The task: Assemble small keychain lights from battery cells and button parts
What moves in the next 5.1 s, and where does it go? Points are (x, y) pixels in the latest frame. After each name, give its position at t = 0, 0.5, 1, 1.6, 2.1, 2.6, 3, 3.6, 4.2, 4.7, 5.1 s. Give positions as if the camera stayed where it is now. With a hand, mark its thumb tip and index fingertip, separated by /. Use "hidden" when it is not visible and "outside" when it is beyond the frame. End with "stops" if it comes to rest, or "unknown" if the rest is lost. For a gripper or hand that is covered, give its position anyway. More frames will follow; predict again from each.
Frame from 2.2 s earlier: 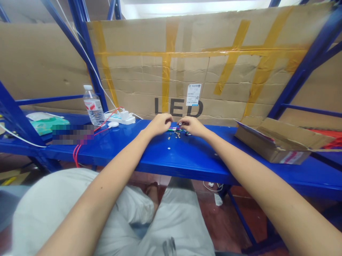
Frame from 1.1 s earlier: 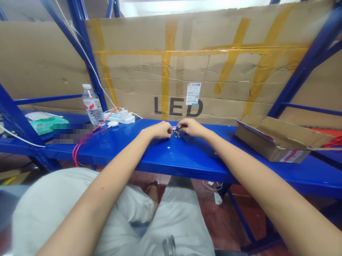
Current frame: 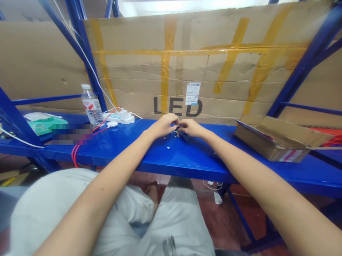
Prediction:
blue-purple keychain light: (178, 127) (178, 127) (178, 127) (178, 127) (177, 128) (176, 128) (176, 126) (167, 117) (171, 120) (174, 122) (174, 123)
left hand: (176, 125)/(177, 126) (176, 125)/(178, 126) (176, 126)/(178, 127) (164, 139)/(165, 139) (164, 139)/(166, 138) (172, 128)/(174, 126) (175, 127)/(177, 125) (167, 117)/(169, 116) (171, 121)/(173, 119) (174, 125)/(176, 124) (174, 125)/(177, 124)
right hand: (179, 130)/(177, 130) (179, 129)/(176, 130) (178, 129)/(177, 130) (179, 129)/(176, 128) (180, 129)/(176, 129) (179, 129)/(176, 129) (177, 130)/(175, 130) (172, 131)/(171, 132) (179, 121)/(177, 118) (178, 124)/(176, 122) (179, 124)/(179, 128)

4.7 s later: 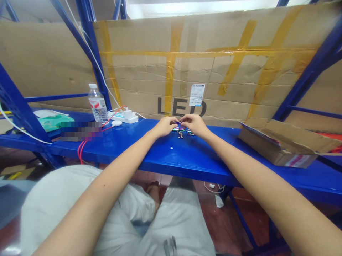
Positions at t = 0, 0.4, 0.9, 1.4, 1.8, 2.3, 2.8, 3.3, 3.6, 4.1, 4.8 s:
silver end cap with keychain: hidden hidden hidden hidden hidden hidden (191, 133) (191, 132) (190, 132) (186, 125) (183, 125)
right hand: (181, 125)/(180, 123) (183, 125)/(183, 129) (182, 127)/(184, 132) (179, 129)/(185, 134) (180, 128)/(185, 132) (182, 128)/(185, 130) (195, 135)/(192, 135) (192, 136)/(190, 136) (190, 136)/(190, 136) (182, 124)/(186, 125) (181, 124)/(186, 125)

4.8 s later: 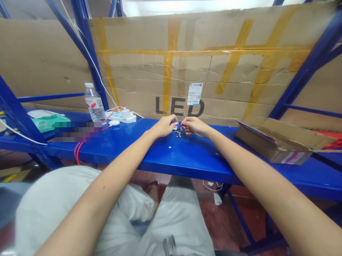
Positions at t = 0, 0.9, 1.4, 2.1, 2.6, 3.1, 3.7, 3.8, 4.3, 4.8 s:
left hand: (176, 124)/(177, 124) (175, 124)/(177, 124) (176, 126)/(178, 126) (174, 125)/(176, 124) (172, 122)/(176, 122) (178, 109)/(178, 105) (167, 101)/(177, 108) (169, 102)/(177, 109) (167, 101)/(178, 108) (159, 99)/(178, 108)
right hand: (179, 123)/(184, 124) (179, 125)/(185, 124) (179, 127)/(183, 126) (181, 123)/(182, 124) (180, 126)/(179, 126) (177, 125)/(178, 126) (176, 122)/(173, 124) (177, 122)/(173, 122) (178, 122)/(174, 122) (181, 121)/(176, 123)

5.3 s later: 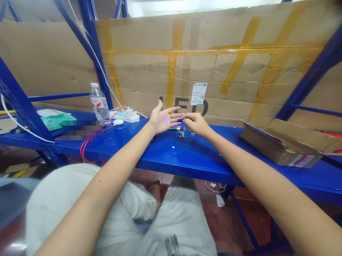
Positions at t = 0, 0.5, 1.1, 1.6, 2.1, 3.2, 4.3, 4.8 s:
left hand: (163, 100)/(182, 107) (163, 99)/(182, 108) (164, 99)/(183, 108) (164, 100)/(183, 108) (164, 99)/(183, 108) (174, 121)/(175, 121) (150, 142)/(162, 134) (156, 141)/(165, 131)
right hand: (183, 120)/(181, 123) (183, 121)/(180, 124) (183, 121)/(180, 124) (184, 119)/(181, 121) (183, 120)/(181, 123) (183, 122)/(183, 121) (196, 126)/(192, 128) (192, 127)/(189, 128)

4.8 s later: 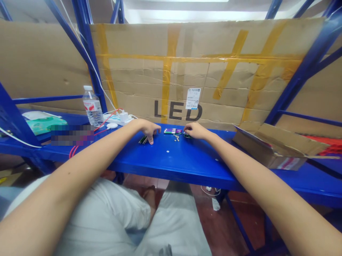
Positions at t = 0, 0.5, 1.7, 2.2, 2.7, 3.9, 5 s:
black keychain light: hidden (185, 131) (186, 124) (184, 126) (185, 125) (182, 128) (183, 129)
left hand: (151, 145)/(160, 134) (165, 146)/(173, 135) (171, 132)/(175, 134) (169, 137)/(173, 139) (175, 140)/(177, 141) (173, 141)/(174, 142) (182, 131)/(185, 130)

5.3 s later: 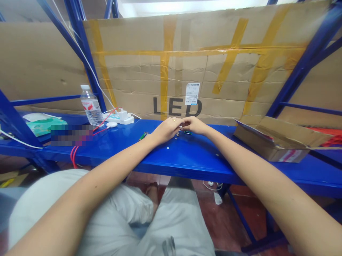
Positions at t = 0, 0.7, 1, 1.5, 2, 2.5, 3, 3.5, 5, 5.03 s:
right hand: (182, 130)/(179, 128) (181, 130)/(179, 128) (182, 128)/(179, 126) (184, 123)/(176, 124) (183, 125)/(178, 125) (183, 125)/(180, 123) (182, 127)/(180, 123) (183, 128)/(182, 124) (184, 135)/(180, 132) (184, 135)/(180, 132)

